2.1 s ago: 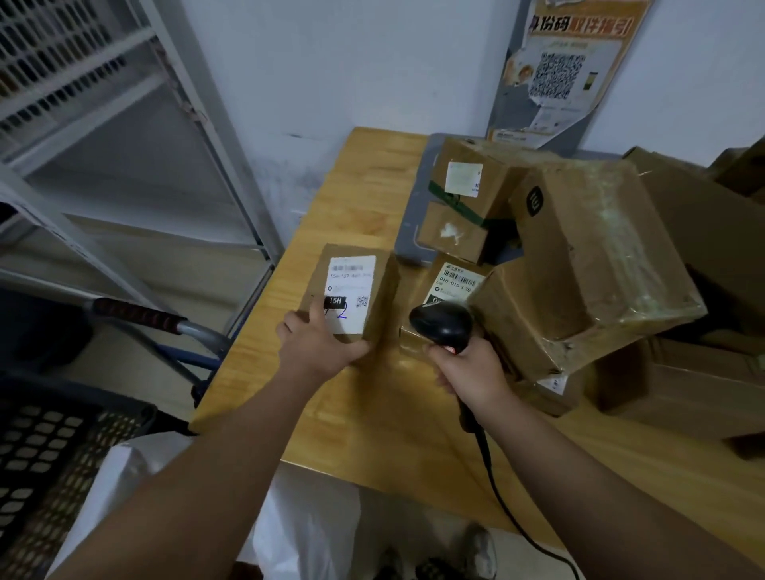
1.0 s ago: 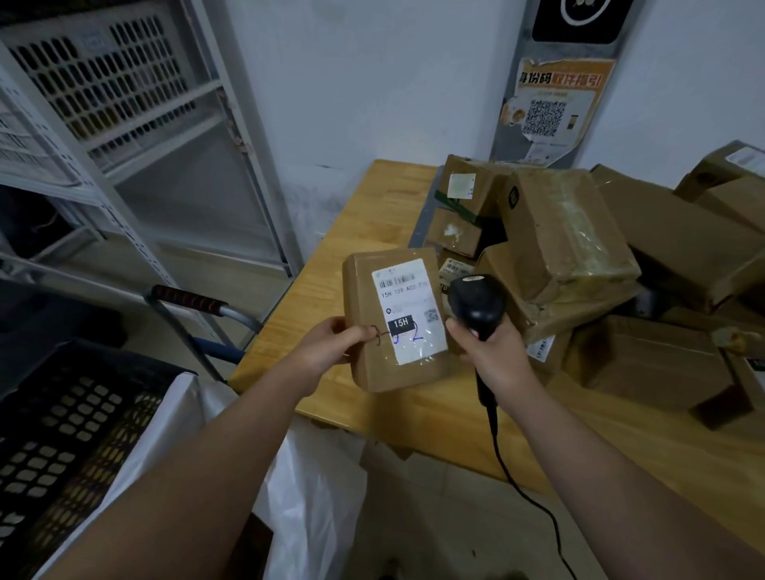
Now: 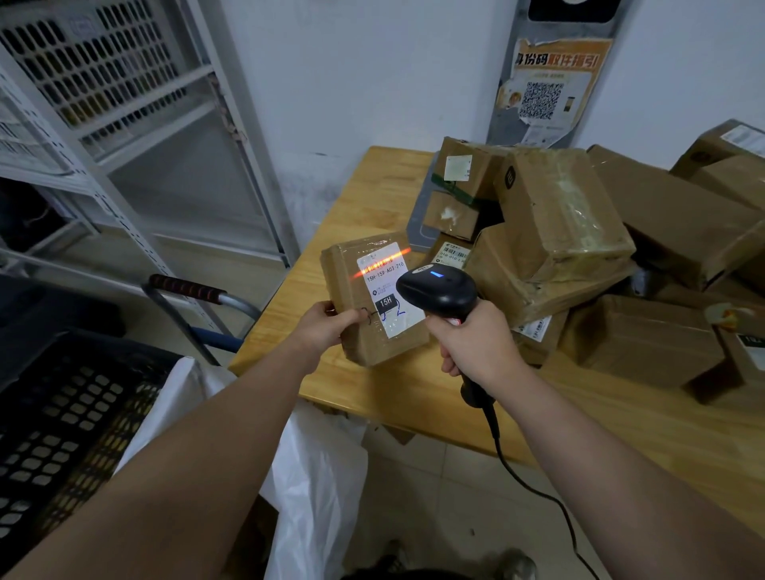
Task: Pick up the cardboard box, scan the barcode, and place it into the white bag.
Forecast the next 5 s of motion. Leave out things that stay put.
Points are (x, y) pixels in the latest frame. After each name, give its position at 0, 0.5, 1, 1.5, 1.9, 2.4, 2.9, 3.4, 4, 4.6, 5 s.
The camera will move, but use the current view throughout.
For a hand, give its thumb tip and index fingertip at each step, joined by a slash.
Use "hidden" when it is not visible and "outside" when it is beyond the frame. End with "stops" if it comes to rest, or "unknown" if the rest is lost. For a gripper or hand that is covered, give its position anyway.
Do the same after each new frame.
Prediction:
black barcode scanner: (445, 304) (454, 309) (460, 410) (351, 503) (376, 517) (562, 412) (706, 282) (660, 241) (692, 233) (662, 271) (637, 268)
cardboard box labeled 15H: (375, 298) (386, 309) (363, 417) (226, 558) outside hidden hidden hidden hidden hidden hidden
taped cardboard box labeled 070: (563, 213) (563, 213) (563, 213) (563, 213) (563, 213) (563, 213) (563, 210) (550, 215) (567, 197) (559, 197) (511, 234)
left hand: (365, 311)/(344, 304) (374, 319)/(353, 313) (351, 421)/(318, 412) (235, 561)/(169, 538) (276, 515)/(241, 476) (445, 392)/(415, 352) (584, 236)/(517, 230) (554, 242)/(524, 235) (578, 219)/(537, 216) (584, 210)/(524, 183) (442, 219)/(467, 222)
right hand: (428, 318)/(434, 330) (433, 322)/(441, 339) (438, 429)/(447, 435) (330, 525)/(343, 547) (352, 541)/(365, 535) (531, 423)/(535, 430) (674, 284)/(664, 285) (623, 233)/(609, 231) (639, 246)/(635, 231) (618, 282)/(620, 271) (610, 259)/(605, 258)

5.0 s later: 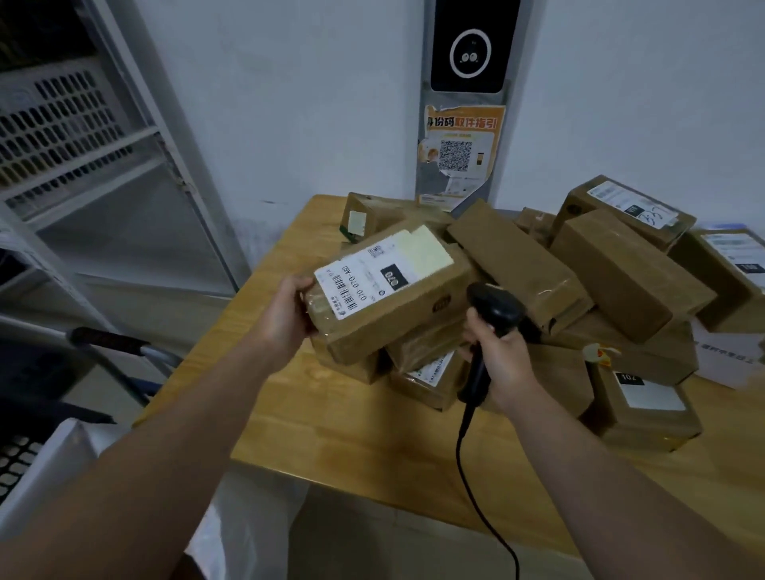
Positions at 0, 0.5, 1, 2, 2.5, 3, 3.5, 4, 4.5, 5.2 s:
black barcode scanner: (494, 318) (527, 303) (525, 319) (558, 258) (586, 265) (575, 267) (504, 313) (256, 498) outside outside
taped cardboard box labeled 070: (390, 287) (418, 300) (451, 339) (462, 244) (462, 239) (460, 242) (405, 277) (121, 498) outside outside
left hand: (309, 279)/(336, 280) (383, 252)/(383, 240) (452, 259)/(447, 222) (462, 258)/(421, 237) (462, 254)/(419, 234) (458, 257)/(417, 236) (401, 297)/(367, 278) (131, 511)/(109, 496) outside outside/(118, 568)
right hand: (465, 311)/(472, 308) (482, 319)/(493, 296) (486, 343)/(483, 321) (526, 259)/(526, 280) (554, 270)/(553, 301) (546, 270)/(544, 297) (469, 322)/(474, 350) (231, 514)/(233, 545) outside outside

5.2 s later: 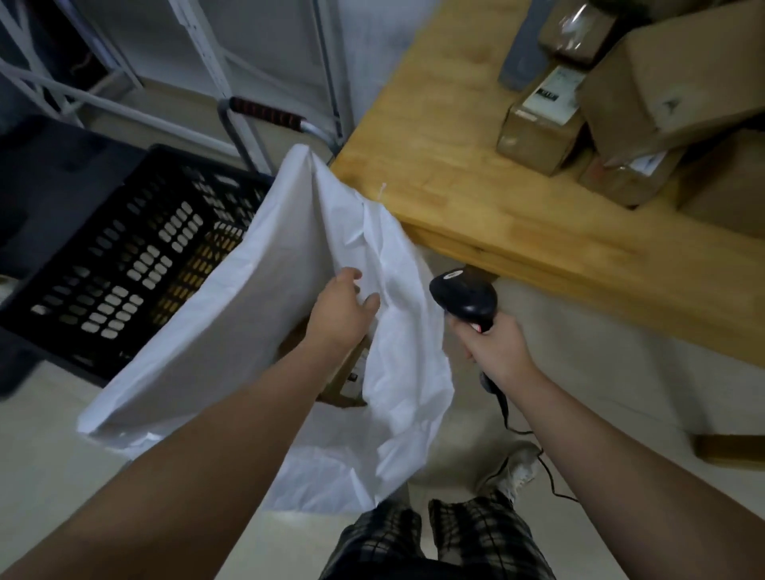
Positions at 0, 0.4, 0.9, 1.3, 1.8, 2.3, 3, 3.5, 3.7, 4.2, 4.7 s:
black barcode scanner: (467, 306) (658, 232) outside outside outside outside outside outside outside outside outside
wide cardboard box labeled 150: (675, 84) (675, 84) (675, 84) (696, 67) (743, 2) outside outside outside outside outside (700, 37)
left hand: (376, 290)/(358, 272) (540, 201)/(518, 180) (703, 128)/(670, 96) (695, 129)/(716, 11) outside outside outside outside outside outside (740, 42)/(637, 19)
right hand: (455, 320)/(465, 341) (628, 245)/(628, 269) outside outside outside outside outside outside outside outside outside

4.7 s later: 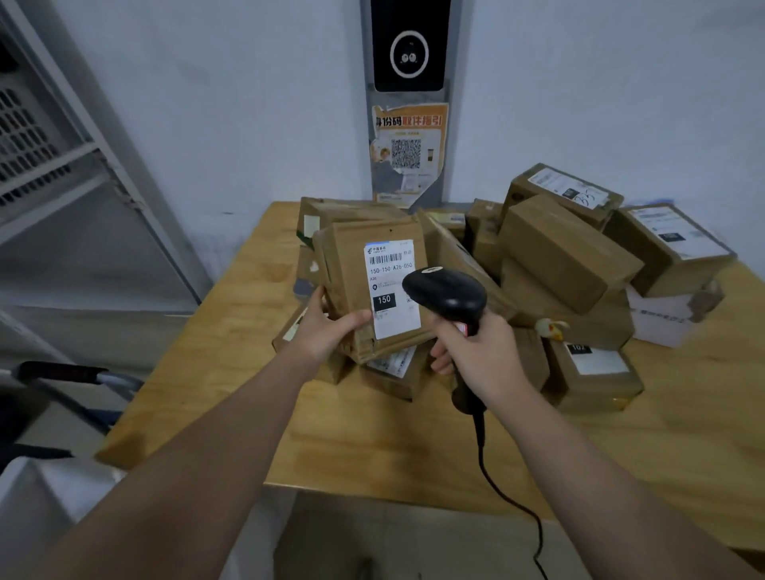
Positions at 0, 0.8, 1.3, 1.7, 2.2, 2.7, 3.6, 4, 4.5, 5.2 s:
black barcode scanner: (452, 307) (503, 349) (451, 380) (274, 543) outside outside outside outside (454, 450) (470, 385)
wide cardboard box labeled 150: (379, 286) (399, 318) (359, 356) (138, 559) outside outside outside outside hidden hidden
small cardboard box with barcode label: (396, 370) (396, 370) (396, 370) (396, 370) (396, 370) (396, 370) (396, 370) (396, 370) (396, 370) (400, 350)
left hand: (379, 310)/(328, 283) (393, 342)/(345, 312) (357, 386)/(315, 354) outside/(98, 540) outside outside outside outside (345, 482)/(339, 451) (423, 380)/(365, 340)
right hand: (428, 317)/(432, 334) (478, 356)/(484, 391) (425, 388)/(431, 413) (244, 563)/outside outside outside outside outside (431, 479)/(442, 472) (452, 408)/(456, 410)

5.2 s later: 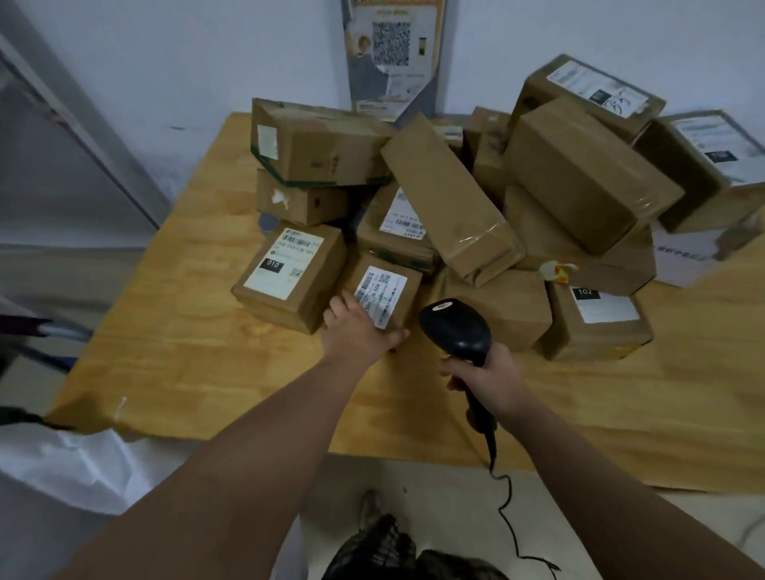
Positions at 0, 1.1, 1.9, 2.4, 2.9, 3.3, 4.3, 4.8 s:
black barcode scanner: (460, 340) (451, 319) (411, 347) (405, 358) (411, 360) (426, 369) outside outside
small cardboard box with barcode label: (381, 297) (364, 358) (339, 339) (334, 343) (340, 340) (347, 329) outside outside
left hand: (407, 331)/(341, 286) (340, 356)/(289, 318) (329, 359)/(300, 338) (328, 362)/(300, 342) (333, 364)/(297, 337) (341, 356)/(302, 329) outside outside
right hand: (439, 365)/(443, 368) (414, 348)/(422, 330) (388, 363)/(408, 381) (387, 374)/(401, 393) (395, 381)/(402, 390) (408, 389)/(419, 403) outside outside

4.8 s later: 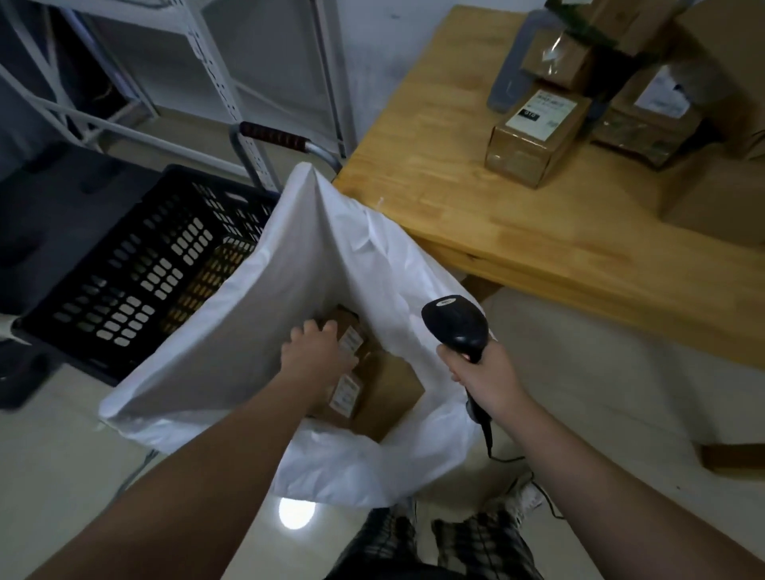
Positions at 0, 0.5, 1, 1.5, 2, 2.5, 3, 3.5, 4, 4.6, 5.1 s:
black barcode scanner: (459, 335) (584, 290) outside (684, 120) (635, 129) (662, 115) (694, 101) (703, 95) (725, 103) (764, 115) outside
small cardboard box with barcode label: (336, 390) (375, 405) hidden hidden hidden hidden hidden hidden hidden hidden hidden
cardboard box labeled 010: (538, 133) (538, 133) (538, 133) (543, 127) (538, 148) (574, 143) (580, 139) (561, 144) (568, 145) (583, 144) (587, 148)
left hand: (356, 356)/(330, 320) (475, 267)/(464, 242) (651, 203)/(630, 179) (585, 139)/(545, 104) (572, 154)/(535, 110) (631, 142)/(552, 124) (599, 105)/(577, 131) (594, 126)/(546, 126) (598, 128)/(567, 125) (619, 134)/(592, 124) (628, 136)/(589, 130)
right hand: (440, 350)/(446, 351) (555, 300)/(563, 324) (758, 226)/(749, 235) (652, 130)/(663, 148) (608, 124)/(616, 134) (624, 114)/(643, 110) (662, 112)/(649, 108) (662, 112)/(678, 127) (684, 119)/(710, 123) (723, 135)/(753, 146) (739, 139)/outside

